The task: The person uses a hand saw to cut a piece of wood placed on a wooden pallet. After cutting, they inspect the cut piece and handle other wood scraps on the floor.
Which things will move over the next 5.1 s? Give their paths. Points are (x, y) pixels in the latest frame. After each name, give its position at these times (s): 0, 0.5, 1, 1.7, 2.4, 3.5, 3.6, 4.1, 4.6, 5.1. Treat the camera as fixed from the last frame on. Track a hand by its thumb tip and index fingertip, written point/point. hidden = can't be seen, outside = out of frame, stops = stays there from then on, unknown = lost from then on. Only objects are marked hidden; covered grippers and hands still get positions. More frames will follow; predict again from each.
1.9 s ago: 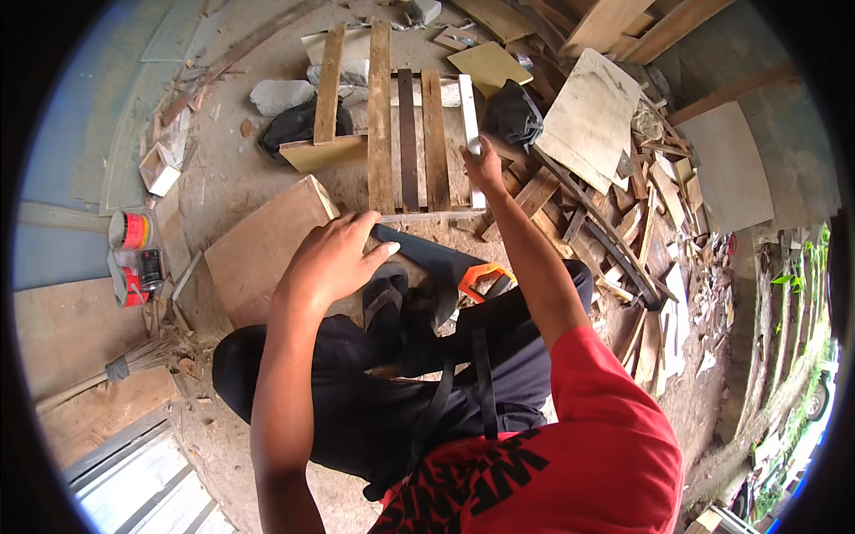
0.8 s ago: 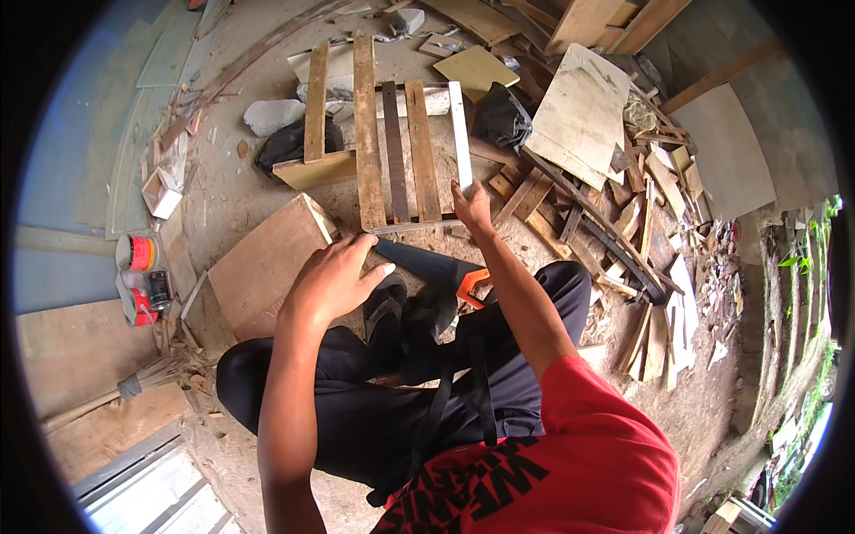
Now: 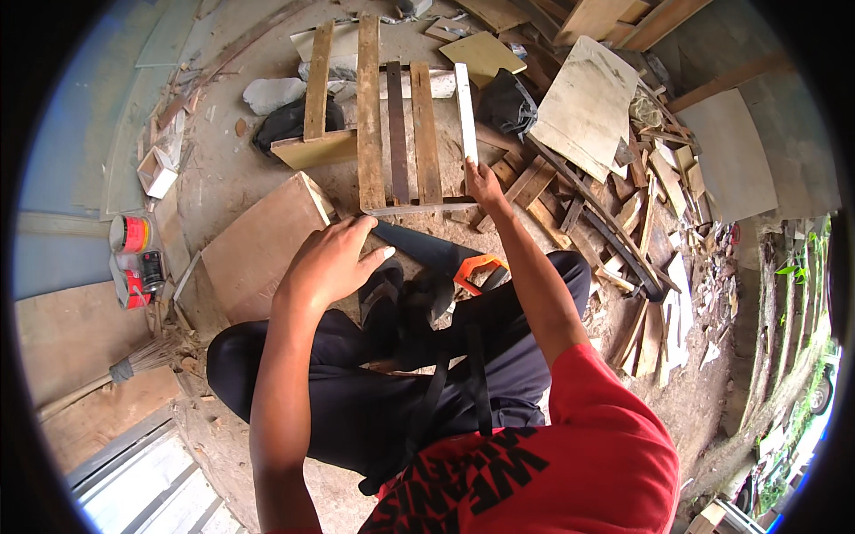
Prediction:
white wooden slat: (466, 117) (449, 110) (407, 114) (410, 99) (412, 122) (712, 283) (707, 311) (688, 315) (769, 206) (671, 189)
short dark brown slat: (397, 133) (397, 133) (397, 133) (397, 133) (395, 146) (697, 280) (696, 304) (696, 275) (744, 210) (654, 208)
left hand: (387, 251)/(371, 225) (386, 231)/(370, 209) (399, 235)/(384, 214) (402, 236)/(381, 216) (371, 176)/(339, 155) (527, 132)/(528, 131) (538, 132)/(542, 134) (506, 106)/(527, 134) (579, 144)/(584, 149) (697, 180)/(675, 171)
right hand: (469, 158)/(467, 173) (449, 163)/(453, 177) (404, 162)/(422, 168) (395, 162)/(429, 144) (410, 183)/(417, 197) (668, 280)/(655, 280) (675, 293)/(662, 292) (711, 283)/(692, 273) (685, 305)/(699, 259) (683, 263)/(649, 238)

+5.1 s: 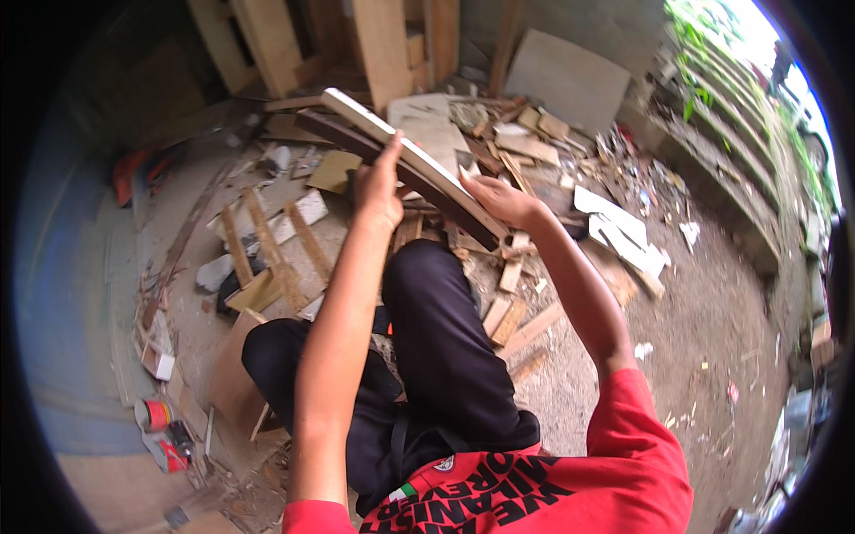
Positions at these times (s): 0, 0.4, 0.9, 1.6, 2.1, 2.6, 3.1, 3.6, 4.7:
white wooden slat: (407, 154) (432, 195) (416, 234) (441, 256) stops
short dark brown slat: (405, 174) (421, 212) (409, 247) (430, 262) stops
wide reddish-tan plank: (530, 330) (530, 330) (530, 330) (517, 351) (520, 345) (541, 252) (528, 233) (428, 160) (338, 231)
left hand: (400, 133)/(405, 142) (389, 182)/(399, 188) (392, 220)/(404, 225) (431, 207)/(439, 214) (450, 139)/(462, 146) (453, 154)/(461, 164) (407, 167)/(412, 175) (403, 176)/(410, 186) (348, 247)/(349, 249)
right hand: (461, 180)/(450, 192) (480, 168)/(439, 201) (462, 243)/(462, 249) (540, 311)/(559, 317) (529, 324)/(546, 333) (558, 232)/(551, 228) (525, 190)/(522, 200) (426, 101)/(424, 115) (470, 211)/(475, 207)

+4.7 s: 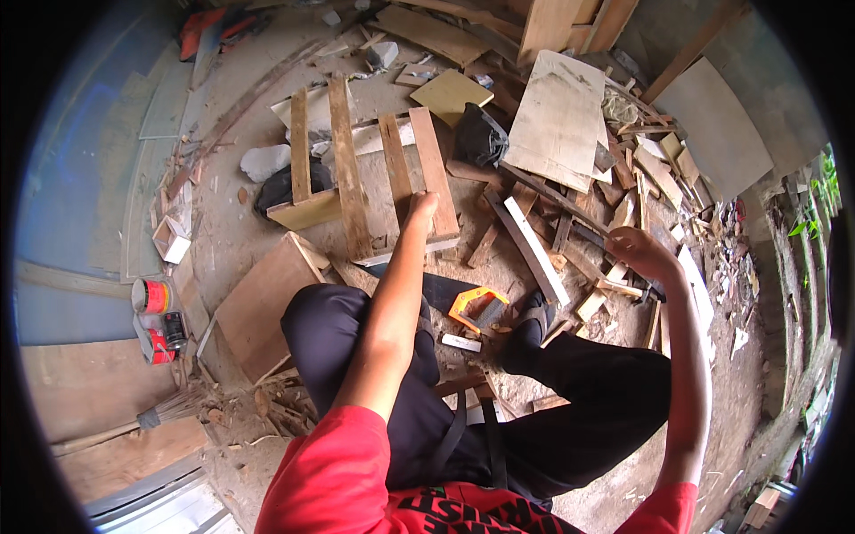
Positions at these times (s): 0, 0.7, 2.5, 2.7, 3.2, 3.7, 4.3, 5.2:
short dark brown slat: (521, 246) (521, 246) (521, 246) (521, 246) (521, 246) (521, 246) (513, 243) (495, 207)
wide reddish-tan plank: (434, 171) (435, 174) (433, 176) (433, 176) (433, 176) (441, 169) (641, 298) (641, 298)
left hand: (436, 192)/(436, 194) (434, 195)/(435, 192) (433, 208)/(412, 190) (414, 214)/(391, 192) (409, 222)/(390, 228) (407, 220)/(388, 227) (425, 226)/(399, 200) (423, 243)/(398, 208)
right hand: (608, 244)/(610, 237) (615, 242)/(612, 237) (611, 263)/(615, 257) (599, 267)/(606, 256) (513, 246)/(522, 228) (441, 216)/(456, 206) (551, 280)/(567, 274) (505, 251)/(508, 267)

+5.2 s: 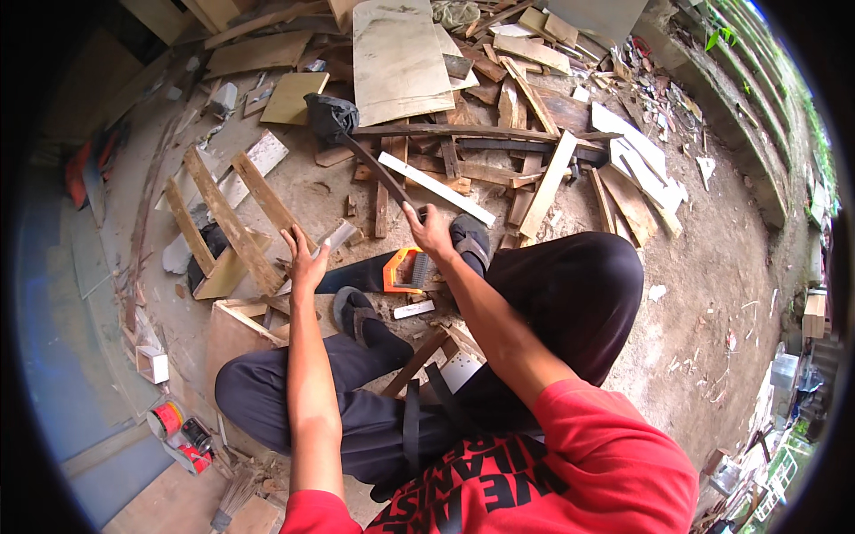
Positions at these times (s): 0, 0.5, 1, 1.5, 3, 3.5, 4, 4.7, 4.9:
white wooden slat: (437, 188) (437, 188) (437, 188) (437, 188) (437, 188) (429, 177) (423, 179) (441, 166) (438, 167)
short dark brown slat: (378, 171) (322, 179) (309, 161) (304, 164) (303, 179) (303, 179) (303, 179) (297, 171) (298, 159)
left hand: (327, 242)/(292, 225) (302, 271)/(304, 270) (274, 291)/(265, 286) (270, 294)/(269, 297) (284, 310)/(284, 314) (291, 312)/(287, 307) (313, 279)/(308, 270) (330, 200)/(301, 206) (338, 181)/(325, 193)
right hand: (403, 206)/(419, 217) (336, 194)/(327, 215) (321, 210)/(341, 187) (327, 203)/(342, 169) (388, 240)/(397, 232) (464, 217)/(476, 197) (468, 208)/(474, 201) (475, 216)/(492, 193) (475, 220)/(491, 197)

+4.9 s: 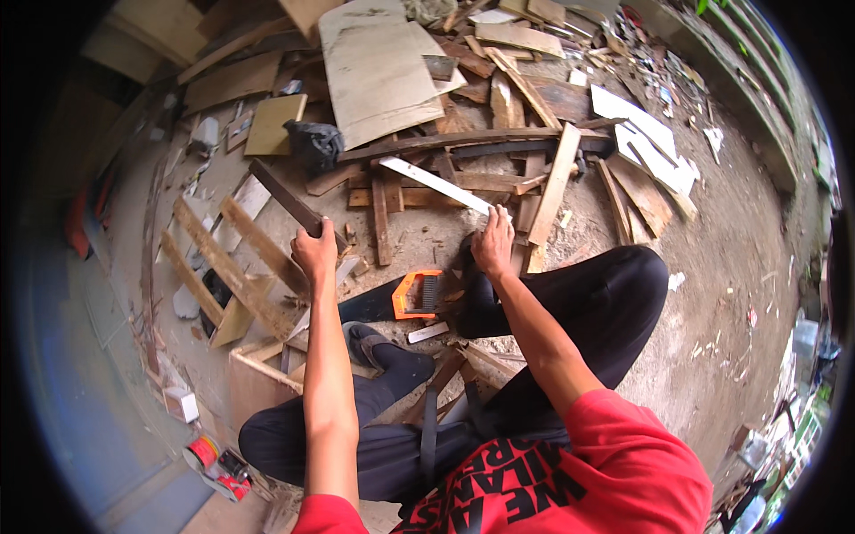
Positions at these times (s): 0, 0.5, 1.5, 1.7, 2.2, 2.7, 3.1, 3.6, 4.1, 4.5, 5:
white wooden slat: (436, 184) (453, 191) (445, 192) stops
short dark brown slat: (287, 200) (443, 146) stops
long weathered wooden strip: (468, 136) (468, 136) (420, 199) (364, 222) (317, 164) (347, 224) (366, 243) (371, 243) (272, 227) (234, 233) (216, 264)
left hand: (333, 216)/(321, 228) (400, 166)/(382, 136) (286, 281)/(285, 317) (247, 333)/(247, 352) (331, 335)/(331, 322) (333, 318)/(321, 311) (348, 285)/(317, 266) (361, 248)/(339, 240) (240, 241)/(247, 243) (193, 267)/(197, 277) (153, 326)/(159, 322)
right hand: (481, 233)/(495, 207) (496, 238)/(517, 215) (414, 191)/(396, 199) (351, 204)/(342, 218) (286, 177)/(297, 196) (349, 263)/(367, 252) (389, 289)/(407, 276) (409, 296)/(425, 283) (347, 268)/(355, 302) (315, 293)/(337, 294) (273, 292)/(269, 240)

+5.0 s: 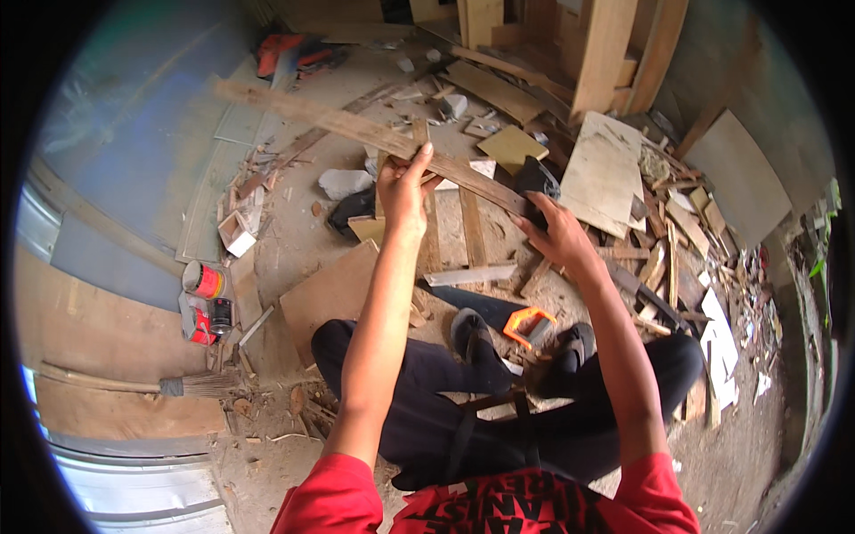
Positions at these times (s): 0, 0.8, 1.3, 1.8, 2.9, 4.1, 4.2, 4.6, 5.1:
long weathered wooden strip: (468, 176) (603, 215) (586, 249) (619, 230) (546, 237) (543, 244) (544, 245) (543, 243) (540, 239)
slatted wooden pallet frame: (427, 214) (427, 199) (444, 192) (442, 191) (446, 185) stops
left hand: (428, 148)/(421, 153) (466, 286)/(459, 265) (502, 259)/(495, 252) (498, 260)/(492, 252) (527, 211)/(528, 192) stops
right hand: (517, 225)/(532, 200) (605, 228)/(620, 221) (611, 289)/(621, 280) (627, 256)/(634, 240) (573, 305)/(581, 300) (552, 273)/(557, 274) (550, 270)/(555, 276) (545, 250)/(546, 265) (544, 251)/(544, 265)

